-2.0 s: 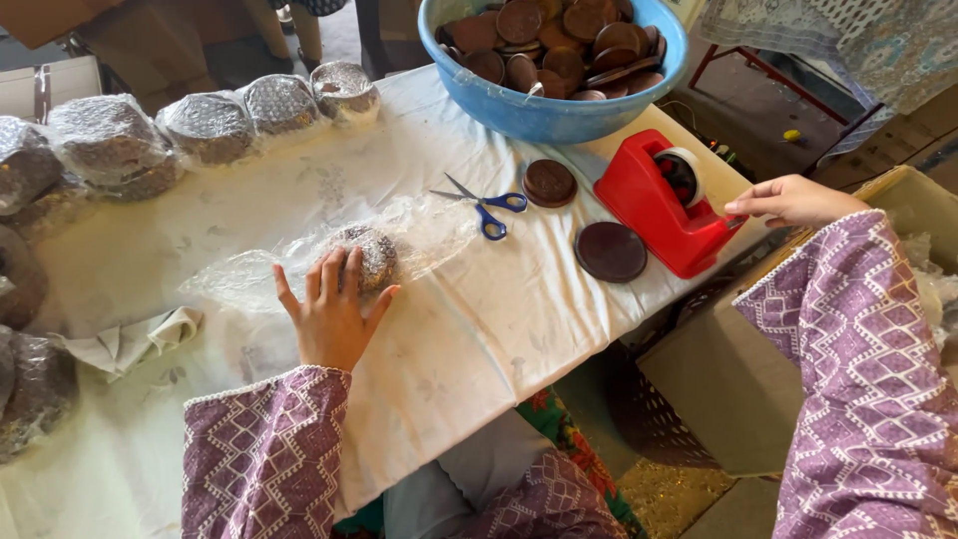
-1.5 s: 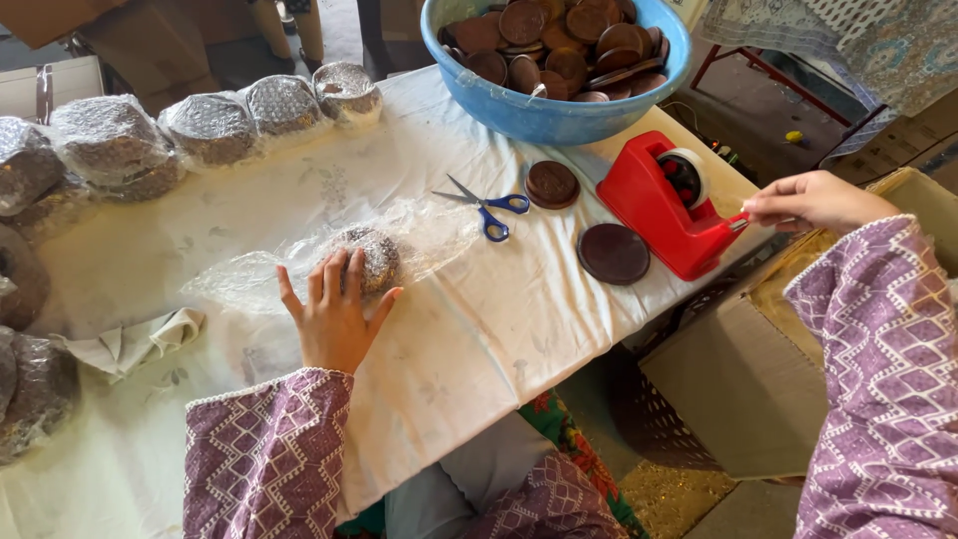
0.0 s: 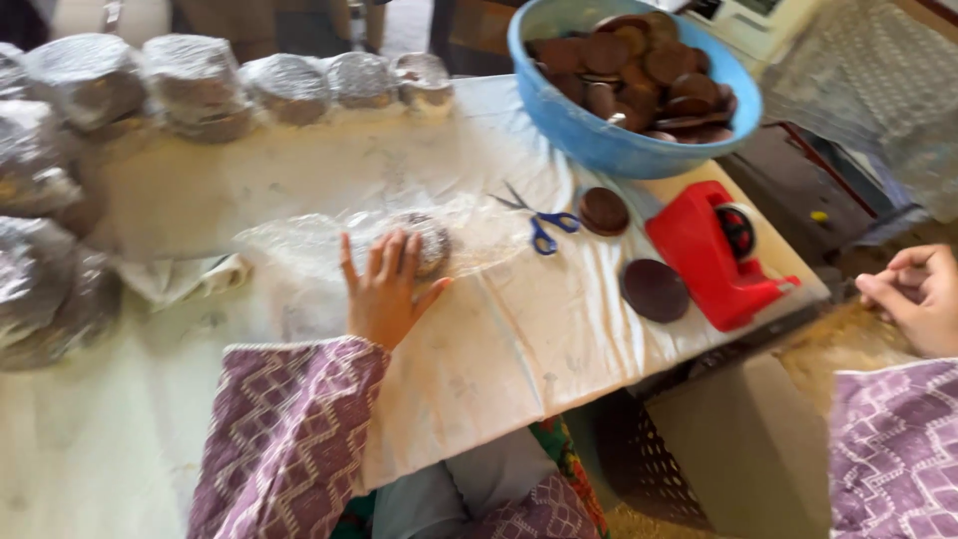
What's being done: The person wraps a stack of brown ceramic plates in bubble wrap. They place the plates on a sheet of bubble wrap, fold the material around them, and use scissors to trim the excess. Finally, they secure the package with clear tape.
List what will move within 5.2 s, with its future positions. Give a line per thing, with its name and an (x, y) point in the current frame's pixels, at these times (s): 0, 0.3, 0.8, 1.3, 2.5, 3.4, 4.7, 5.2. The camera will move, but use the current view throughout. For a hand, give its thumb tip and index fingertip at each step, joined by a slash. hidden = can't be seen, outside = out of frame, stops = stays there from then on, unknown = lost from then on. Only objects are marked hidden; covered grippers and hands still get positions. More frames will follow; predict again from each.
strip of clear tape: (850, 287) (593, 195) (406, 204) (399, 212) (405, 233) hidden hidden hidden
left hand: (445, 277)/(410, 234) (443, 281)/(407, 234) (450, 286)/(408, 235) (452, 285)/(408, 236) (448, 285)/(406, 236) (444, 286)/(410, 238) (420, 275)/(375, 214) (375, 244)/(343, 208)
right hand: (860, 276)/(888, 275) (604, 218)/(615, 213) (407, 223)/(404, 192) (406, 228)/(398, 197) (426, 254)/(406, 221) (431, 243)/(416, 218) (422, 264)/(411, 218) (420, 262)/(410, 217)

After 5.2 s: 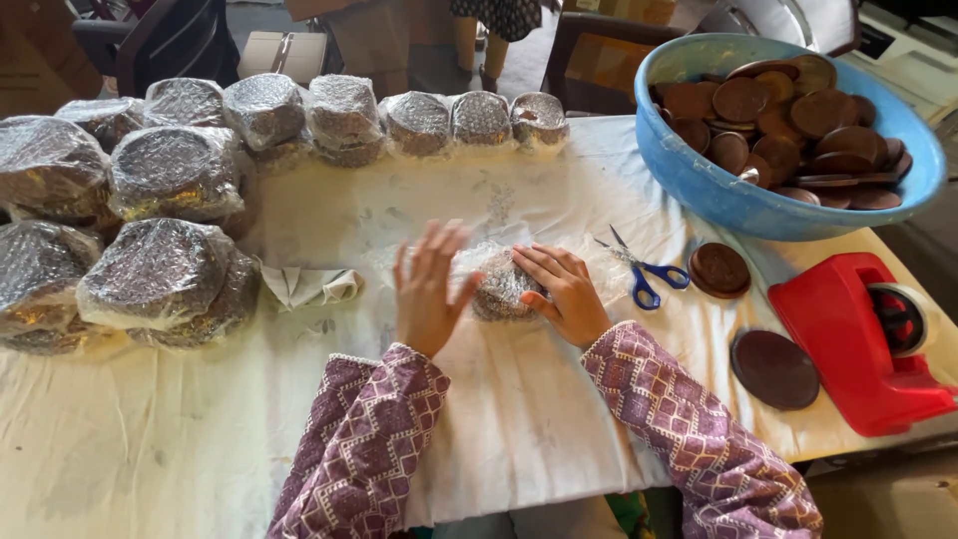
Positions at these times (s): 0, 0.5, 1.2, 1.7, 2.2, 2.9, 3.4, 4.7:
left hand: (478, 273)/(456, 234) (491, 268)/(494, 246) (486, 264)/(471, 253) (512, 306)/(480, 260) (506, 309)/(479, 267) stops
right hand: (519, 298)/(516, 252) (516, 300)/(513, 256) (516, 299)/(513, 257) (517, 292)/(513, 259) (874, 311)/(886, 313) (952, 384)/(932, 386) (955, 394)/(939, 387) (957, 404)/(942, 392)

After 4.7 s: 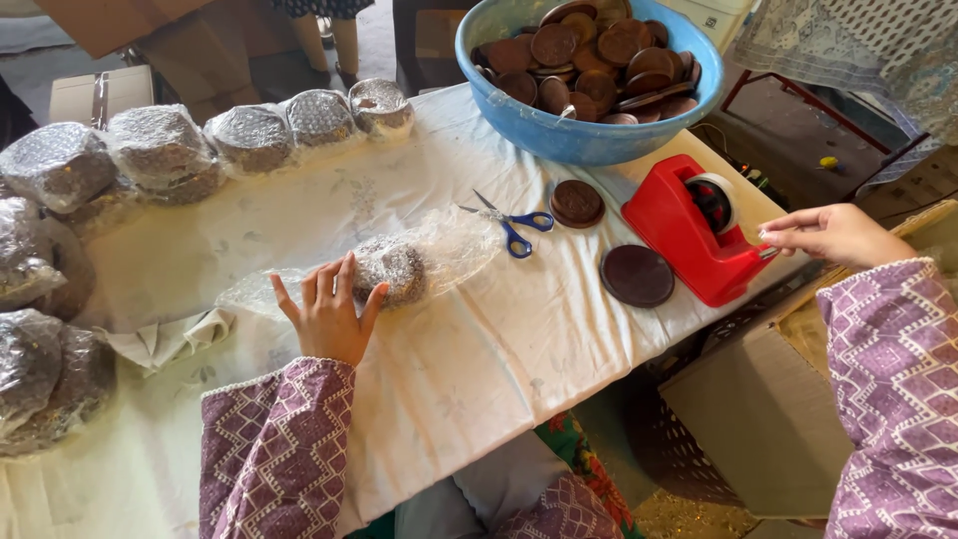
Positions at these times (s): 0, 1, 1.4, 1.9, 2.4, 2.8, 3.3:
strip of clear tape: (750, 222) (786, 279) (803, 264) (781, 262) (776, 264) (761, 282) (662, 290)
left hand: (382, 285)/(348, 253) (383, 284)/(351, 252) (381, 286)/(349, 254) (380, 284)/(348, 252) (382, 283)/(349, 252) (380, 283)/(346, 252) (369, 282)/(322, 245)
right hand: (773, 242)/(764, 236) (779, 292)/(794, 271) (811, 267)/(836, 256) (787, 272)/(784, 277) (777, 273)/(770, 271) (766, 287)/(771, 285) (672, 306)/(674, 304)

